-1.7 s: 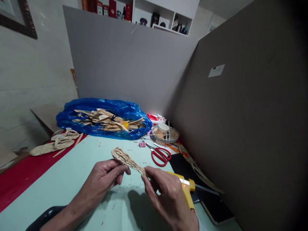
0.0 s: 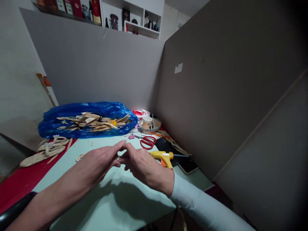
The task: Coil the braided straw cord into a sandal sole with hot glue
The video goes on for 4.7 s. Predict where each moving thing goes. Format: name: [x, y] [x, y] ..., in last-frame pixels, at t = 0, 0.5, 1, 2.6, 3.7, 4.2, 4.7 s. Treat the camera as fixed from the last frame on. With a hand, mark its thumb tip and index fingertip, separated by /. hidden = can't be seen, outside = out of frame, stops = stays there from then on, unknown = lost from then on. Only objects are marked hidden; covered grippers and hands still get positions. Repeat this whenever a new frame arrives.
braided straw cord with coiled sole: hidden [103, 143] [82, 134] [108, 168] [122, 157] [120, 158] [113, 165]
right hand: [126, 163]/[117, 156] [143, 165]/[142, 166] [143, 95]/[141, 99] [130, 148]/[129, 145] [124, 144]/[126, 148] [125, 144]/[127, 146] [121, 150]/[123, 151]

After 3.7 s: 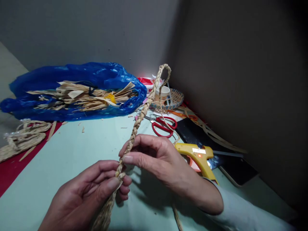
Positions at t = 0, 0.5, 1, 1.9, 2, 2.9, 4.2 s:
braided straw cord with coiled sole: [110, 202] [105, 197] [98, 196] [92, 217] [92, 219] [96, 221] [109, 198]
right hand: [117, 156]/[122, 162] [120, 152]/[125, 156] [112, 166]/[116, 167] [103, 176]/[119, 173] [104, 177]/[120, 172] [102, 186]/[116, 178] [212, 181]/[214, 185]

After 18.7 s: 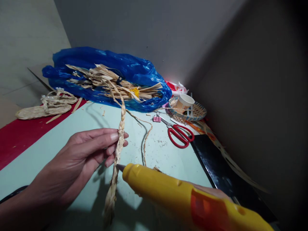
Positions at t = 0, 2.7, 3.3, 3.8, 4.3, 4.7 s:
braided straw cord with coiled sole: [115, 176] [113, 174] [112, 173] [110, 171] [115, 206] [127, 220]
yellow hot glue gun: hidden hidden hidden [217, 160] [221, 172] [216, 178]
left hand: [126, 139]/[119, 141] [123, 135]/[116, 134] [123, 135]/[119, 133] [122, 133]/[116, 134] [141, 149]/[134, 138] [149, 184]/[140, 189]

